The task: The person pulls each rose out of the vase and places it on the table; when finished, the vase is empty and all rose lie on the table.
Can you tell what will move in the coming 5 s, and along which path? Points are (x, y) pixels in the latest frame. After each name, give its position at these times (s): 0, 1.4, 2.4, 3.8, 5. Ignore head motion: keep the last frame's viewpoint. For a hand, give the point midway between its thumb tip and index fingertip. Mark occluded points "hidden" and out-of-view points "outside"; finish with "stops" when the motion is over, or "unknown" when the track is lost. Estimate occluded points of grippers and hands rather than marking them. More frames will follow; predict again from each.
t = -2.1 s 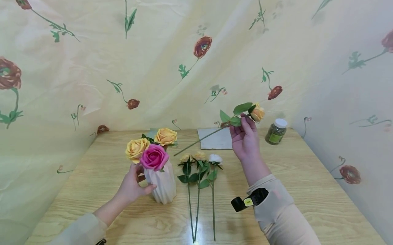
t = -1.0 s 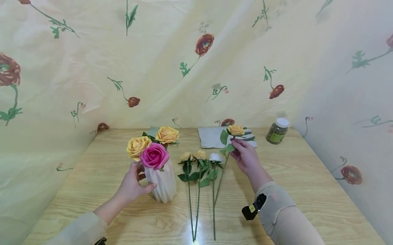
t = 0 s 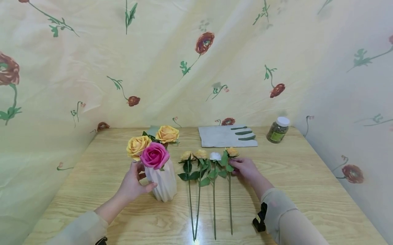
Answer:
yellow rose: (168, 134) (168, 134) (168, 134) (166, 132) (187, 105)
right hand: (236, 161) (235, 158) (183, 145) (171, 144) (186, 122)

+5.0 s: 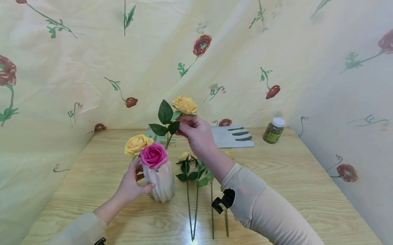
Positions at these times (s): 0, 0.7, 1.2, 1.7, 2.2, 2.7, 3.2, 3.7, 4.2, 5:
yellow rose: (185, 105) (209, 97) (234, 99) (251, 103) (254, 114) (250, 125) (245, 137) (242, 147) (240, 153) (240, 153)
right hand: (184, 123) (204, 112) (227, 108) (246, 110) (253, 123) (251, 137) unknown

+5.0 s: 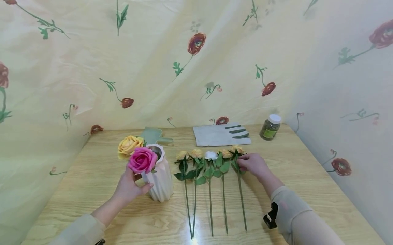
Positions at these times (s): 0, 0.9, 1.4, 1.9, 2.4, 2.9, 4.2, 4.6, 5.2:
pink rose: (142, 160) (142, 160) (142, 160) (142, 160) (142, 160) (142, 159) (166, 128) (170, 125) (209, 102)
right hand: (244, 159) (215, 147) (180, 151) (165, 156) (160, 161) (160, 164) (168, 141) (169, 136) (199, 115)

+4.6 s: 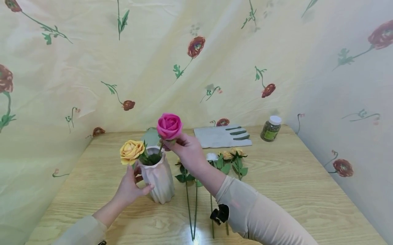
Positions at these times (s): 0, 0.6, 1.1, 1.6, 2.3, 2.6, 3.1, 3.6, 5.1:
pink rose: (170, 127) (207, 103) (239, 97) (261, 98) (258, 106) (256, 113) (255, 125) (253, 141) (248, 149)
right hand: (169, 137) (199, 117) (228, 105) (251, 105) (258, 119) (262, 125) (264, 136) (262, 150) (255, 148)

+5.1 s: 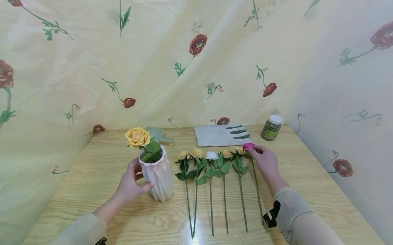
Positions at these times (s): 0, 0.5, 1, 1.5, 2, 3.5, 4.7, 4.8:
yellow rose: (138, 137) (138, 137) (138, 137) (138, 137) (138, 137) (135, 140) (179, 105) (185, 103)
right hand: (256, 148) (229, 139) (190, 146) (165, 153) (158, 152) (148, 152) (178, 121) (183, 118)

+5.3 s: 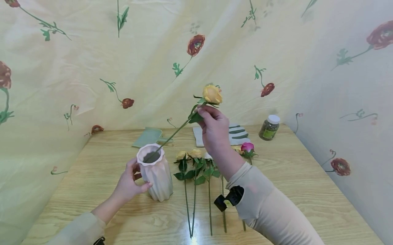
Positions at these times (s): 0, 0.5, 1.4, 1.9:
yellow rose: (212, 95) (241, 94) (268, 112) (268, 125)
right hand: (206, 108) (234, 104) (267, 121) (273, 134)

